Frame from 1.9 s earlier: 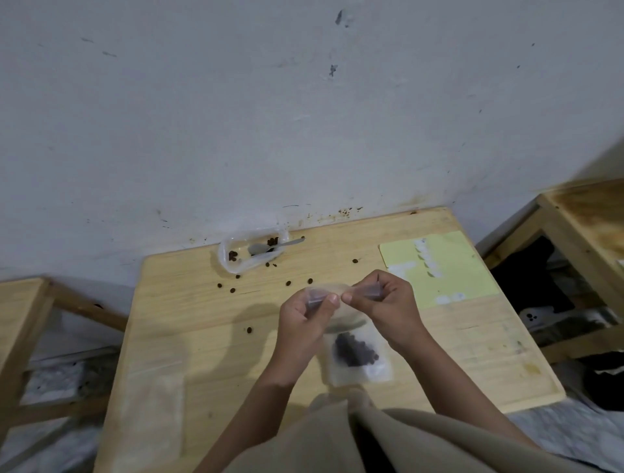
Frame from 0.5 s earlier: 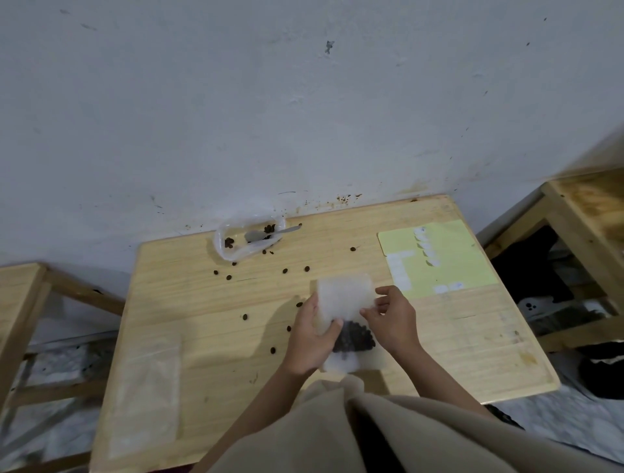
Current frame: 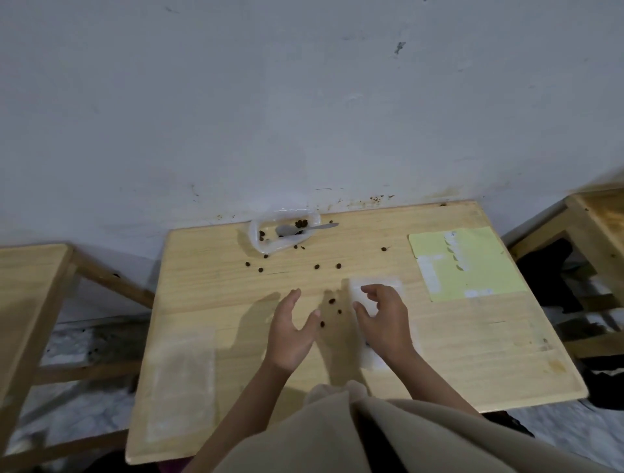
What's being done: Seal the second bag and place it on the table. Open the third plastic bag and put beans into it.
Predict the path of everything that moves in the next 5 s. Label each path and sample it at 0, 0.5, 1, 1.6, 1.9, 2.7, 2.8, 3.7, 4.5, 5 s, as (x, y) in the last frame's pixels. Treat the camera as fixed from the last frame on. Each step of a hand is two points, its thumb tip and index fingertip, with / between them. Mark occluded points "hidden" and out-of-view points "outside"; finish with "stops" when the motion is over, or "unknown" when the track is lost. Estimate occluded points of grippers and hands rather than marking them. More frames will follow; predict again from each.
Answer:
clear zip bag: (182, 383) (191, 374) (179, 375) (213, 317) (244, 297) (288, 308) (285, 314) (277, 275) (275, 285) (278, 282)
left hand: (317, 311)/(301, 289) (182, 355)/(173, 360) (168, 363)/(160, 347) (209, 295)/(201, 283) (255, 274)/(251, 275) (281, 285)/(278, 280) (281, 287)/(279, 285) (310, 305)/(266, 246) (291, 314)/(258, 253) (299, 302)/(266, 257)
right hand: (358, 304)/(362, 289) (222, 332)/(232, 320) (210, 333)/(205, 331) (242, 295)/(244, 305) (261, 289)/(266, 298) (300, 289)/(296, 289) (300, 288)/(295, 288) (298, 276)/(302, 266) (290, 292)/(309, 271) (299, 256)/(310, 265)

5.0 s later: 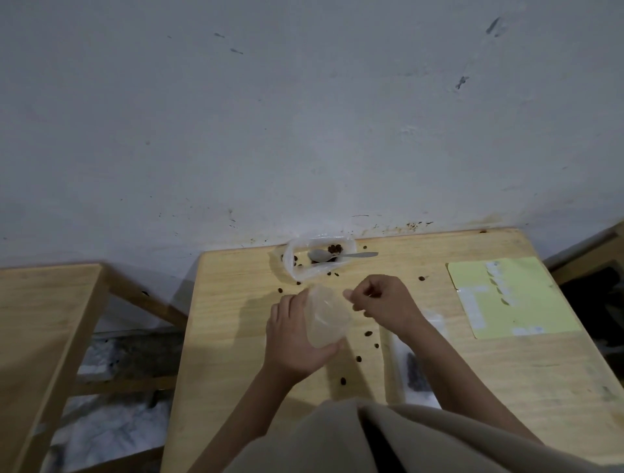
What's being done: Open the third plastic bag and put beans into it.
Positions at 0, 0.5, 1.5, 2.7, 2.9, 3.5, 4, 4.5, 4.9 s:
clear zip bag: (324, 320) (311, 299) (316, 292) (309, 303) (311, 304) (315, 298) (319, 296) (314, 298) (309, 299)
metal spoon: (340, 256) (342, 254) (333, 260) (359, 265) (359, 273) (341, 246) (352, 255) (346, 258) (355, 263)
left hand: (344, 341)/(307, 289) (335, 305)/(298, 255) (342, 303)/(307, 247) (332, 320)/(293, 263) (335, 320)/(294, 262) (341, 309)/(303, 262) (344, 305)/(309, 267) (340, 303)/(302, 267) (333, 314)/(292, 261)
right hand: (344, 291)/(355, 301) (355, 250)/(360, 250) (339, 259)/(338, 255) (378, 267)/(376, 264) (379, 272)/(373, 266) (350, 245)/(342, 242) (362, 250)/(358, 250) (355, 259)/(354, 258) (369, 261)/(367, 260)

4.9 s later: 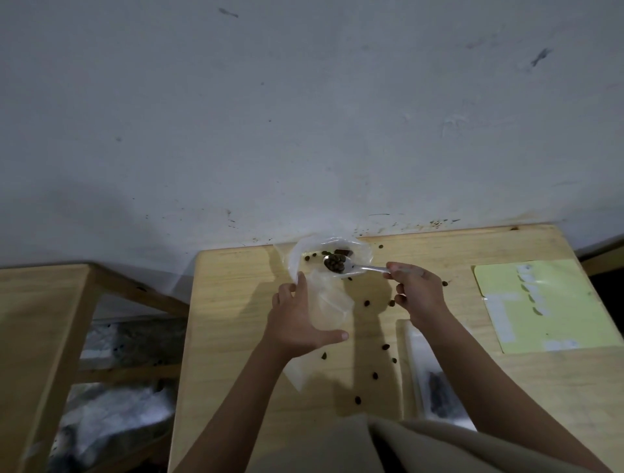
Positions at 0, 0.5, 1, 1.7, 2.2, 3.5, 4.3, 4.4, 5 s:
clear zip bag: (322, 314) (324, 318) (324, 309) (335, 309) (341, 320) (326, 320) (335, 318) (337, 319) (345, 316)
metal spoon: (371, 268) (371, 275) (350, 248) (372, 239) (382, 254) (385, 280) (371, 261) stops
clear plastic bean bag with rolled rim: (328, 255) (328, 255) (328, 255) (335, 248) (346, 261) (334, 265) (336, 261) (339, 258) (345, 259)
left hand: (349, 334)/(301, 268) (351, 340)/(303, 273) (356, 322)/(304, 262) (364, 331)/(319, 261) (373, 344)/(326, 277) (350, 340)/(302, 277) (366, 340)/(314, 277) (370, 335)/(314, 278) (378, 335)/(323, 271)
right hand: (389, 269)/(387, 267) (393, 273)/(387, 270) (373, 265)/(353, 254) (388, 229)/(382, 233) (400, 246)/(403, 253) (407, 278)/(401, 275) (384, 261)/(378, 257) (385, 260)/(379, 254) (387, 256)/(381, 255)

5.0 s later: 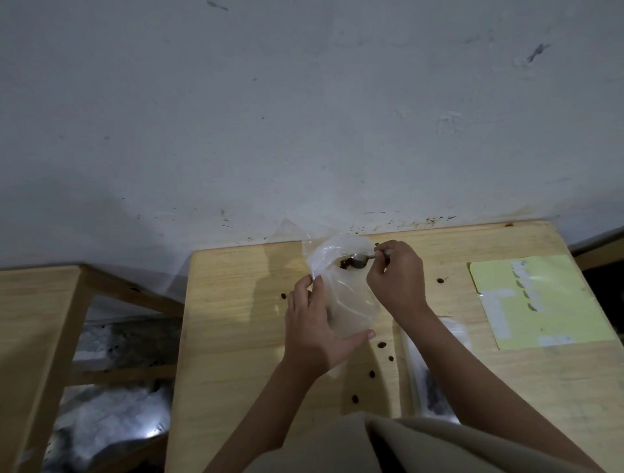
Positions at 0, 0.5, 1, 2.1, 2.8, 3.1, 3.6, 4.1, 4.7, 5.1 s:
clear zip bag: (341, 315) (333, 318) (321, 318) (328, 317) (332, 316) (338, 313) (335, 315) (328, 314) (335, 325) (348, 333)
metal spoon: (370, 257) (372, 278) (369, 273) (385, 274) (374, 268) (370, 263) (366, 260) (364, 262) stops
clear plastic bean bag with rolled rim: (341, 257) (338, 264) (325, 264) (332, 264) (333, 265) (333, 263) (331, 259) (325, 255) (331, 263) (332, 275)
left hand: (375, 333)/(319, 270) (365, 337)/(314, 275) (352, 334)/(297, 278) (354, 329)/(301, 273) (358, 334)/(306, 284) (367, 327)/(312, 277) (365, 329)/(308, 274) (359, 326)/(303, 271) (367, 343)/(309, 278) (380, 345)/(326, 291)
right hand: (383, 254)/(377, 253) (384, 274)/(378, 273) (389, 276)/(385, 275) (408, 272)/(402, 269) (390, 266)/(383, 269) (383, 261)/(378, 259) stops

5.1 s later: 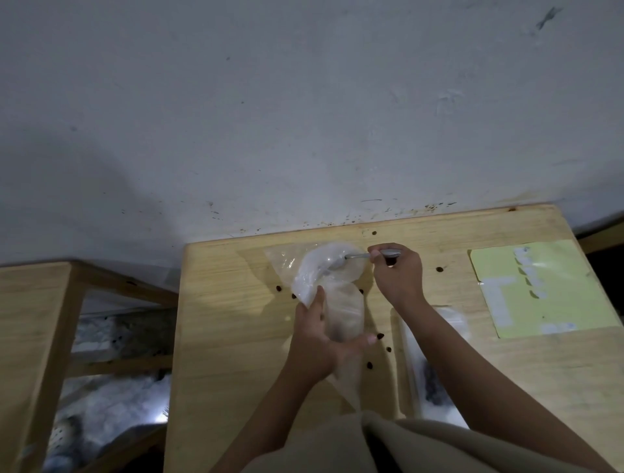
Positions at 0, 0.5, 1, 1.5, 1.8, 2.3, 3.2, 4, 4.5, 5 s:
clear zip bag: (343, 327) (331, 320) (327, 320) (326, 321) (324, 322) (321, 320) (316, 315) (321, 317) (333, 318) (323, 316)
metal spoon: (363, 256) (362, 264) (360, 252) (355, 274) (361, 273) (372, 270) (378, 260) (358, 247) (357, 256) (361, 266)
clear plastic bean bag with rolled rim: (327, 267) (323, 264) (321, 257) (320, 261) (320, 266) (310, 262) (307, 259) (314, 252) (322, 259) (316, 257)
left hand: (376, 339)/(321, 283) (362, 328)/(315, 283) (360, 327)/(312, 277) (356, 332)/(315, 285) (353, 331)/(309, 284) (352, 332)/(300, 279) (345, 329)/(297, 275) (350, 327)/(302, 271) (362, 333)/(306, 277) (356, 325)/(305, 275)
right hand: (376, 251)/(370, 249) (381, 254)/(373, 258) (376, 247)/(370, 245) (371, 269)/(366, 268) (377, 273)/(372, 271) (391, 269)/(387, 267) (395, 257)/(388, 256) (373, 243)/(365, 243) (376, 242)/(371, 248) (377, 264)/(367, 268)

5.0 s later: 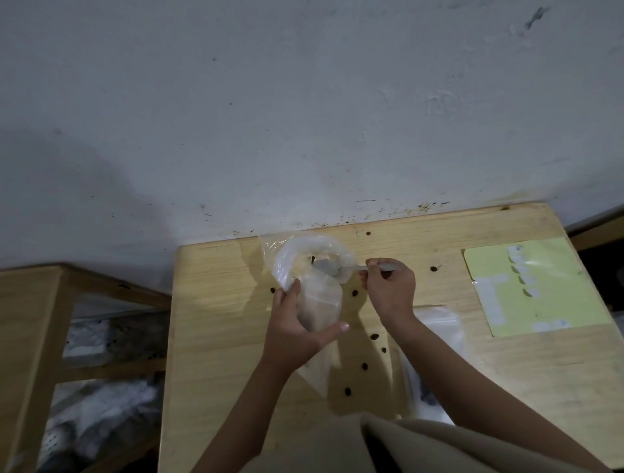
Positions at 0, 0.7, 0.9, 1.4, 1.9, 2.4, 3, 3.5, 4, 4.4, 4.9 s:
clear zip bag: (317, 318) (309, 319) (308, 317) (307, 316) (310, 310) (307, 303) (295, 326) (300, 334) (307, 332) (344, 360) (387, 404)
metal spoon: (355, 267) (345, 262) (340, 265) (339, 265) (362, 263) (352, 259) (374, 266) (353, 259) (361, 260) stops
clear plastic bean bag with rolled rim: (310, 258) (303, 257) (301, 256) (300, 254) (286, 255) stops
left hand: (350, 326)/(299, 277) (340, 322)/(295, 279) (336, 319)/(297, 279) (336, 318)/(294, 273) (340, 319)/(287, 267) (336, 306)/(287, 260) (330, 331)/(279, 280) (339, 334)/(285, 279) (343, 328)/(287, 277) (357, 348)/(306, 294) (354, 359)/(358, 375)
right hand: (371, 265)/(361, 269) (360, 256)/(354, 258) (356, 264)/(349, 264) (352, 269)/(350, 268) (384, 263)/(378, 260) (369, 262)/(363, 257) (389, 273)/(383, 264) (364, 295)/(359, 279) (367, 288)/(363, 277) (368, 321)/(367, 325) (407, 367)/(407, 374)

